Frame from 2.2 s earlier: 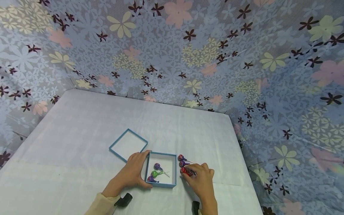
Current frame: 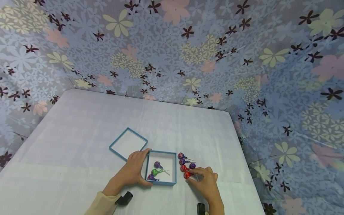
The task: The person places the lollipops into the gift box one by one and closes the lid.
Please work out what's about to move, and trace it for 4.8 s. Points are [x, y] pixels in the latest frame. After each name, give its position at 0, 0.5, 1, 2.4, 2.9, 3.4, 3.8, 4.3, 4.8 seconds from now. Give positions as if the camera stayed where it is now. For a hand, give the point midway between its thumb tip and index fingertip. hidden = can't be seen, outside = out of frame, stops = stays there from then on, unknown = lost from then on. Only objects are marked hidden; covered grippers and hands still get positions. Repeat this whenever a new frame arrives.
red lollipop: [187, 175] [187, 175] [187, 171] [168, 159] [162, 159] [158, 160] stops
right hand: [191, 175] [191, 175] [191, 171] [172, 160] [166, 160] [162, 160] stops

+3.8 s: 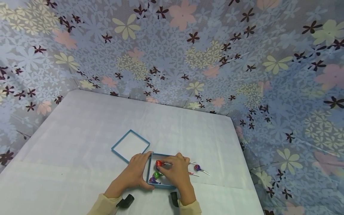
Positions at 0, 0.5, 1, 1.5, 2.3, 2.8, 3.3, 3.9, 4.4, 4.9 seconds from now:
right hand: [163, 163] [163, 163] [164, 161] [164, 160] [165, 159] [165, 159] [166, 161] [168, 159] [181, 158] [189, 163]

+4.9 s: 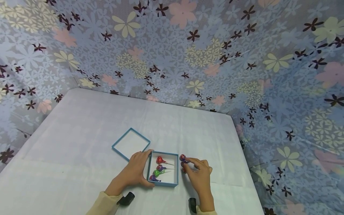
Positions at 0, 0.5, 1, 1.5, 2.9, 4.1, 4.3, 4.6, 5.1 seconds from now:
red lollipop: [183, 170] [183, 170] [183, 170] [184, 173] [186, 172] [185, 167] [184, 165] [179, 167] [168, 170]
right hand: [189, 161] [191, 165] [190, 169] [190, 170] [189, 169] [185, 162] [184, 162] [178, 163] [169, 167]

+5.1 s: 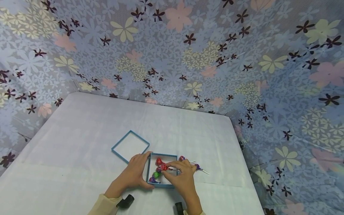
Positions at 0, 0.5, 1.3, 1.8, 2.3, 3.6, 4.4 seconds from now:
red lollipop: [163, 167] [157, 171] [155, 174] [156, 175] [156, 175] [157, 179] [160, 179]
right hand: [167, 168] [161, 171] [160, 173] [159, 174] [160, 176] [162, 178] [172, 166]

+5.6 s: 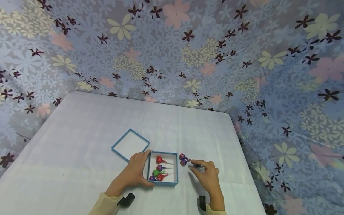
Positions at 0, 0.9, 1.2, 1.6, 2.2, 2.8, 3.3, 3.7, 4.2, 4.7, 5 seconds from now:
purple lollipop: [196, 165] [196, 165] [197, 165] [196, 164] [196, 165] [197, 165] [196, 164] [196, 164] [192, 162] [189, 159] [183, 160]
right hand: [195, 164] [203, 166] [202, 164] [201, 164] [201, 163] [201, 164] [201, 164] [201, 164] [197, 162] [193, 159] [187, 159]

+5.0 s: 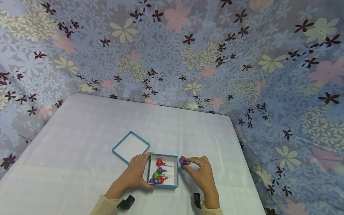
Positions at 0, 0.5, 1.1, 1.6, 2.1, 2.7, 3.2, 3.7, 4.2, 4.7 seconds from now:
purple lollipop: [183, 162] [168, 165] [160, 168] [159, 170] stops
right hand: [188, 162] [173, 164] [165, 167] [164, 169] [165, 170] [166, 172] [166, 173] [166, 173] [170, 163] [176, 159]

